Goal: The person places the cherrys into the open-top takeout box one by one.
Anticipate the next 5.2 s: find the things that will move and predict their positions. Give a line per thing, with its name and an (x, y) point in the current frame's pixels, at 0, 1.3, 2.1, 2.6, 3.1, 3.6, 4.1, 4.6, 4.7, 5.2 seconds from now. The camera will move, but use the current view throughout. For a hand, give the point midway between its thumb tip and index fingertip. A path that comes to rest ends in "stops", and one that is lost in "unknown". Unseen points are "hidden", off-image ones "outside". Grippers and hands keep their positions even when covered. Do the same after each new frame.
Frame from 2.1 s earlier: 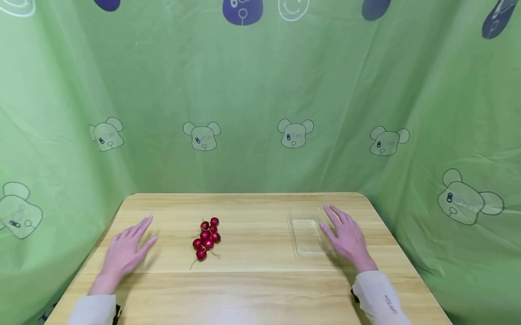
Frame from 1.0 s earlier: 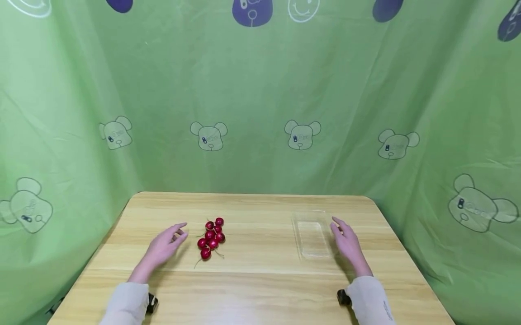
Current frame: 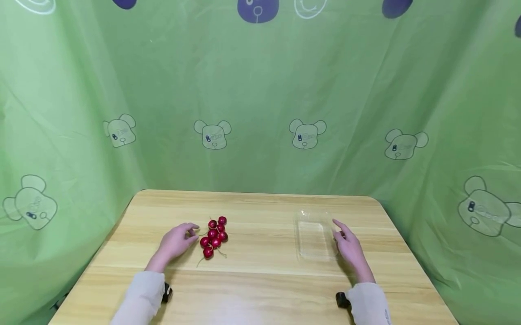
red cherry with stem: (212, 224) (212, 224) (213, 224) (212, 224) (211, 223) (211, 217) (219, 211) (230, 211) (233, 212) (249, 212)
clear plastic takeout box: (314, 236) (309, 235) (310, 235) (309, 235) (309, 236) (308, 236) (307, 236) stops
left hand: (212, 231) (214, 234) (214, 235) (215, 235) (214, 232) (213, 224) (221, 219) (233, 219) (236, 219) (251, 218)
right hand: (345, 224) (340, 225) (340, 224) (340, 224) (340, 225) (339, 225) (339, 225) (336, 225) stops

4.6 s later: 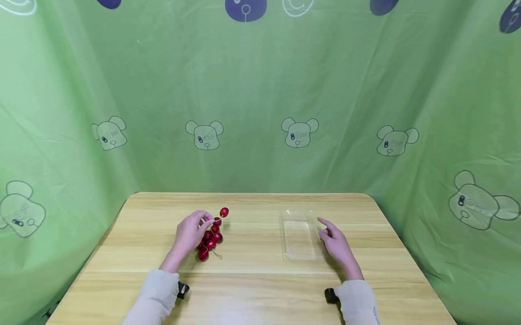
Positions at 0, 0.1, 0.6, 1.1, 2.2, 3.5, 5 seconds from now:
red cherry with stem: (224, 212) (227, 212) (242, 212) (252, 212) (272, 212) (281, 214) (281, 225)
left hand: (227, 220) (230, 220) (245, 218) (255, 217) (274, 217) (285, 218) (287, 216)

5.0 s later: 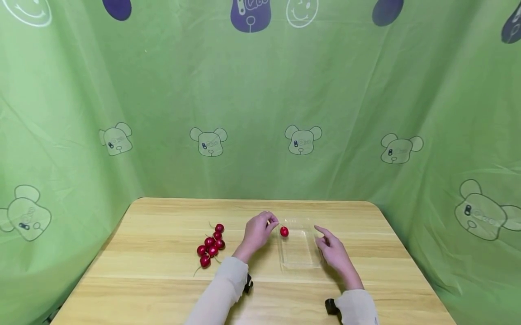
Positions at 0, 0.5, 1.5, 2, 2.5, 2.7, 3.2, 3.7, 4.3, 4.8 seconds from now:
left hand: (290, 222) (290, 222) (290, 222) (288, 223) (283, 221) (277, 218) (256, 210) (237, 209) (224, 215) (224, 219)

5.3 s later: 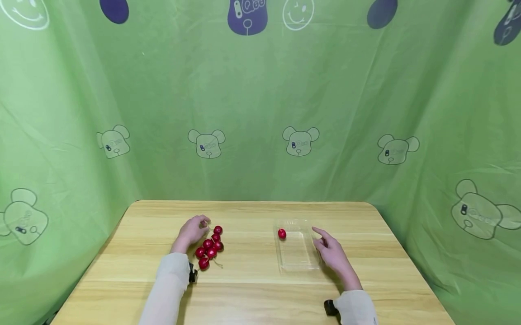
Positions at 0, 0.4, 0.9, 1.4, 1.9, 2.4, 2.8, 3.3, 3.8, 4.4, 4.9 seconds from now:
red cherry with stem: (218, 230) (218, 230) (220, 230) (222, 231) (221, 227) (220, 221) (223, 217) (227, 216) (234, 215) (244, 218) (255, 221)
left hand: (223, 224) (222, 227) (222, 225) (222, 225) (222, 223) (222, 217) (224, 214) (228, 214) (234, 213) (244, 214) (255, 217)

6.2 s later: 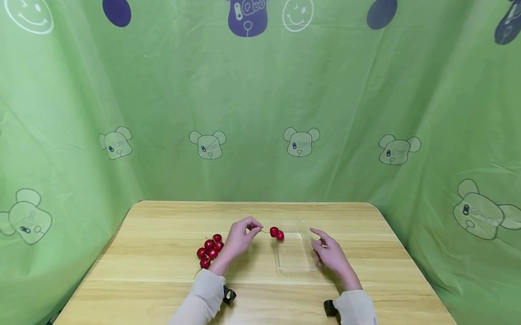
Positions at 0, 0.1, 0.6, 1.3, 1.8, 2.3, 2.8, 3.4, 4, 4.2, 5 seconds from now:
red cherry with stem: (274, 232) (275, 232) (279, 235) (280, 238) (280, 240) (280, 240) (280, 241) stops
left hand: (274, 227) (275, 228) (279, 230) (283, 231) stops

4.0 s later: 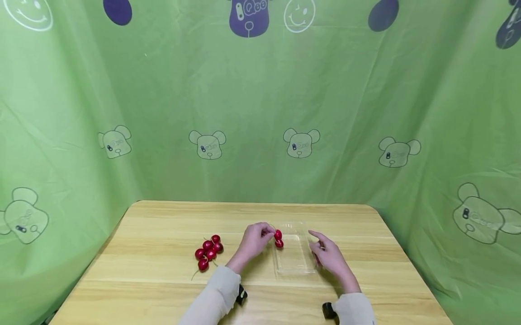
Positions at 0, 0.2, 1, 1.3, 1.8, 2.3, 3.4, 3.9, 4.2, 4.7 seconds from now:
left hand: (287, 232) (287, 232) (284, 231) (281, 230) (268, 225) (247, 223) (220, 233) (219, 236) (220, 235) (221, 230)

